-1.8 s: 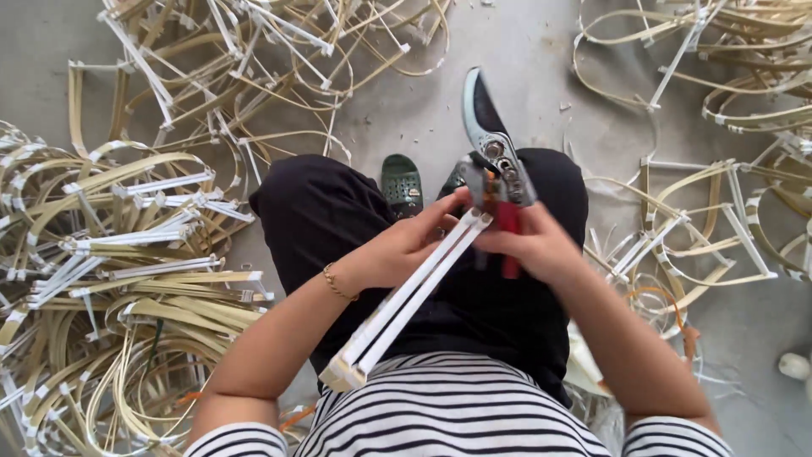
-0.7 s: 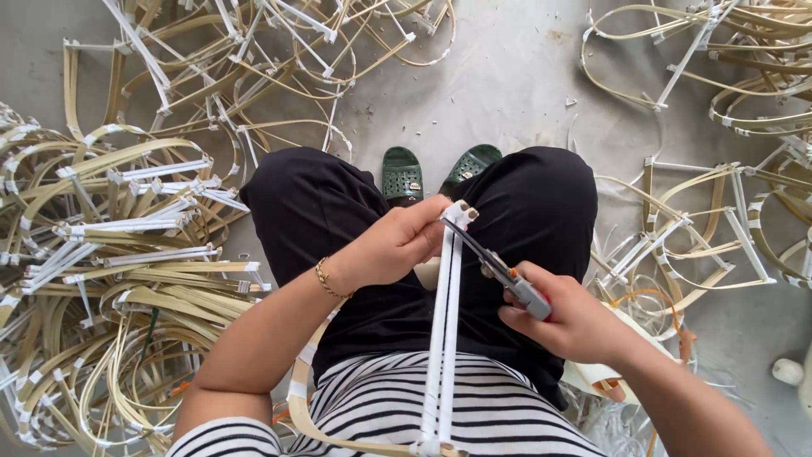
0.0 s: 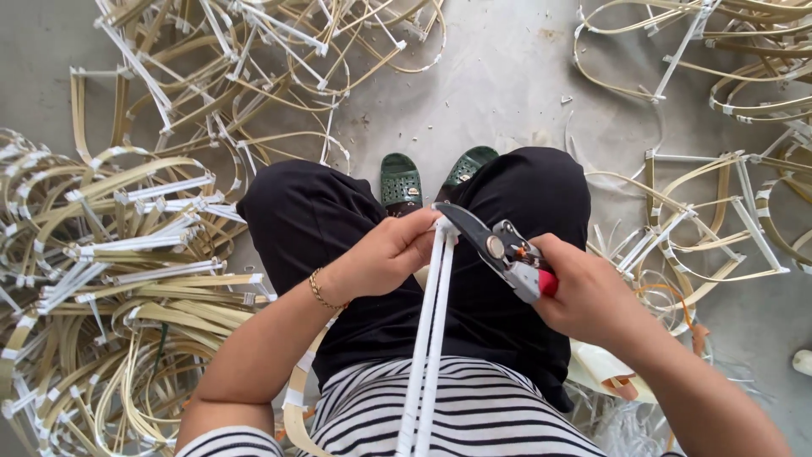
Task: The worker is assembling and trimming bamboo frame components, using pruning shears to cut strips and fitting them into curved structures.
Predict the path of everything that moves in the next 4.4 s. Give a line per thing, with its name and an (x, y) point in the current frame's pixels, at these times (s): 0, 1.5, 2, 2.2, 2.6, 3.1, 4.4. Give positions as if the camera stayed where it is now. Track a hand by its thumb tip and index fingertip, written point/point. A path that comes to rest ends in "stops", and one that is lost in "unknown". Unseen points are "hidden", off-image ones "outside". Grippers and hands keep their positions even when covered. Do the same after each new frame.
curved bamboo frame with white crossbars: (400, 349) (516, 189) (634, 213) (647, 213) (609, 155) (421, 194) hidden
curved bamboo frame with white crossbars: (638, 241) (638, 241) (638, 241) (638, 241) (638, 241) (638, 241) (615, 249)
left hand: (440, 238)/(455, 232) (377, 79)/(383, 90) (462, 298)/(492, 208) (473, 294)/(502, 216) (495, 257)/(499, 122) (226, 90)/(304, 50) (299, 138)/(299, 170)
right hand: (544, 278)/(536, 251) (522, 213)/(528, 188) (509, 215)/(504, 207) (510, 216)/(501, 206) (508, 213)/(498, 201) (503, 279)/(516, 252) (612, 281)/(619, 282)

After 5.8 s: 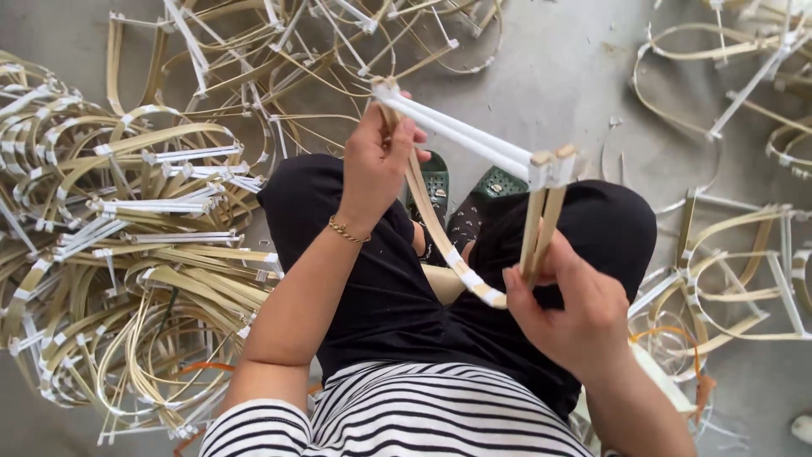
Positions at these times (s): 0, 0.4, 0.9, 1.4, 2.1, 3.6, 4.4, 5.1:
red-handled pruning shears: hidden hidden hidden hidden (541, 266) (541, 281) (556, 282) (560, 184)
curved bamboo frame with white crossbars: (472, 197) (477, 204) (541, 236) (427, 166) (446, 227) (441, 355) (452, 356) (404, 278)
left hand: (409, 122)/(409, 99) (410, 126)/(411, 128) (480, 254)/(471, 190) (406, 109)/(418, 102) (444, 189)/(454, 198) (479, 255)/(520, 231) (502, 243)/(523, 225) (348, 269)/(400, 206)
right hand: (512, 268)/(542, 220) (505, 278)/(536, 230) (576, 232)/(577, 199) (673, 226)/(686, 207) (568, 277)/(575, 266) (545, 335)/(541, 314) (545, 318)/(548, 261) (501, 236)/(511, 195)

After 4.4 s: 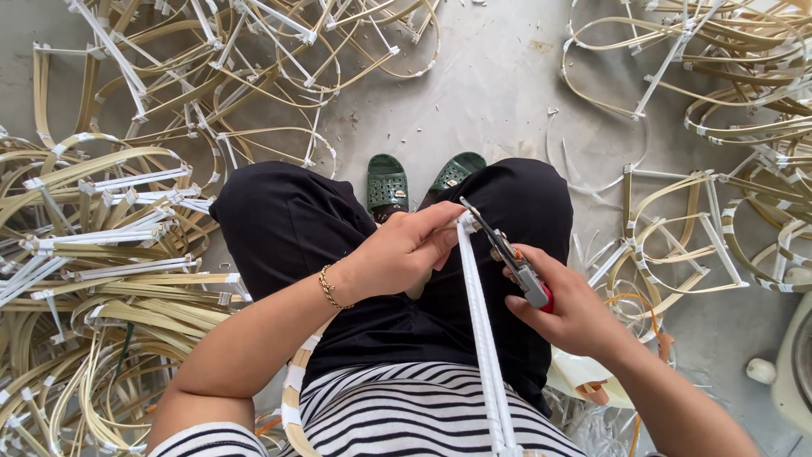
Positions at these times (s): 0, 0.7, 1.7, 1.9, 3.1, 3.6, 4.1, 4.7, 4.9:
red-handled pruning shears: (518, 267) (508, 174) (490, 266) (488, 270) (513, 239) (556, 236) (552, 256) hidden hidden
curved bamboo frame with white crossbars: (425, 349) (367, 277) (399, 350) (400, 353) (402, 335) (371, 261) (309, 199) (462, 145) (462, 152)
dark gray cloth with red trim: (560, 281) (560, 281) (560, 281) (560, 281) (560, 281) (560, 281) (544, 275) (462, 168) (408, 153)
left hand: (459, 235)/(476, 216) (310, 278)/(351, 209) (438, 234)/(446, 231) (441, 234)/(463, 219) (459, 226)/(451, 245) (372, 221)/(371, 175) (226, 241)/(218, 211) (399, 212)/(411, 176) (398, 226)/(411, 198)
right hand: (510, 301)/(505, 247) (459, 230)/(462, 190) (495, 310)/(491, 290) (494, 304)/(489, 281) (526, 255)/(526, 228) (548, 255)/(571, 242) (507, 291)/(527, 285) (466, 191)/(478, 154) (408, 166)/(436, 126)

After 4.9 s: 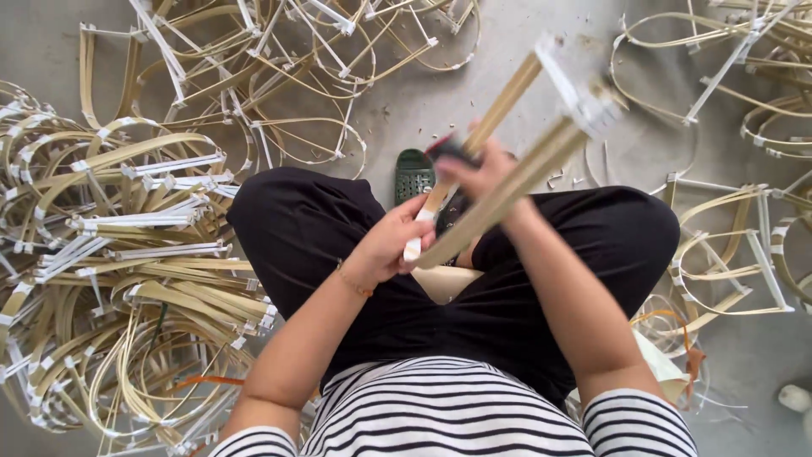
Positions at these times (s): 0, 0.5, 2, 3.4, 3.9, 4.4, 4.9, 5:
curved bamboo frame with white crossbars: (501, 152) (481, 155) (429, 124) (437, 171) (463, 146) (440, 149) (458, 156) (475, 169)
dark gray cloth with red trim: (454, 155) (502, 116) (497, 163) (501, 133) (443, 178) (487, 136) (448, 172) (458, 167)
left hand: (431, 224)/(445, 196) (430, 222)/(446, 200) (424, 214)/(434, 189) (433, 219)/(446, 193) (434, 208)/(444, 183) (428, 216)/(442, 192) stops
right hand: (444, 164)/(475, 124) (484, 110)/(485, 102) (502, 151)/(499, 147) (489, 109)/(479, 100) (446, 169)/(447, 152) (480, 101)/(470, 111) (441, 172)/(436, 160) (445, 165)/(450, 141)

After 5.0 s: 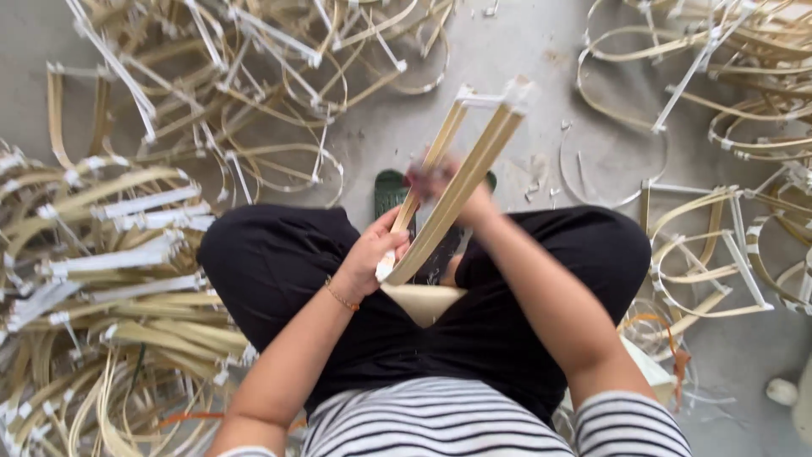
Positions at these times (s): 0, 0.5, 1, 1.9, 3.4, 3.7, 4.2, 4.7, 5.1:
curved bamboo frame with white crossbars: (450, 180) (433, 159) (452, 192) (460, 181) (380, 159) (438, 181) (432, 256) (441, 261) (418, 162)
dark gray cloth with red trim: (431, 182) (459, 147) (442, 180) (421, 210) (671, 195) hidden hidden hidden hidden
left hand: (405, 225)/(416, 209) (412, 238)/(423, 215) (413, 238)/(424, 218) (412, 221)/(423, 210) (303, 131)/(309, 98) (386, 192)/(391, 145) (412, 262)/(414, 227) (414, 272)/(410, 235) (394, 196)/(396, 168)
right hand: (420, 178)/(423, 153) (441, 150)/(443, 125) (436, 164)/(444, 138) (411, 207)/(414, 198) (688, 193)/(684, 180) (585, 277)/(596, 267) (470, 274)/(467, 232) (475, 273)/(477, 244) (458, 248)/(504, 194)

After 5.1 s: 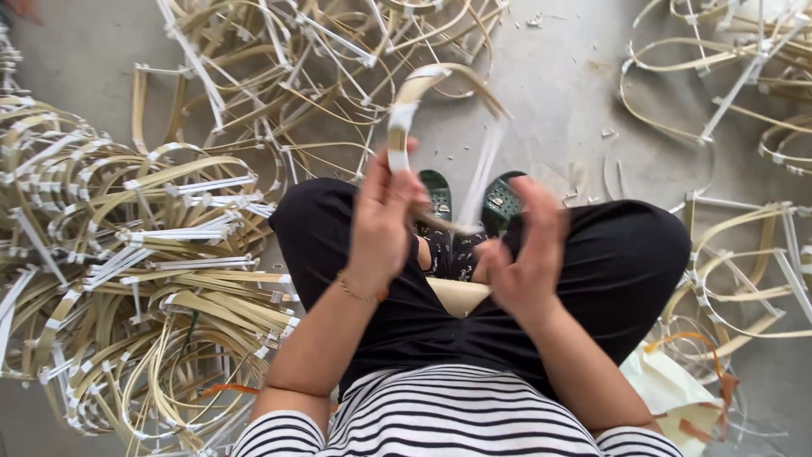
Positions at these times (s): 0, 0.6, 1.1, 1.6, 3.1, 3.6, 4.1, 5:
curved bamboo frame with white crossbars: (444, 146) (443, 232) (436, 223) hidden hidden hidden hidden hidden
bundle of curved bamboo frames: hidden hidden hidden hidden hidden (685, 95) (639, 90) (611, 80)
left hand: (419, 176)/(423, 151) (435, 240)/(444, 190) (405, 218)/(407, 186) (288, 119)/(214, 48) (349, 144)/(408, 206) (288, 207)/(337, 231) (331, 206)/(320, 158) (246, 172)/(255, 164)
right hand: (477, 227)/(527, 177) (463, 244)/(469, 209) (479, 229)/(480, 202) (669, 218)/(664, 204) unknown

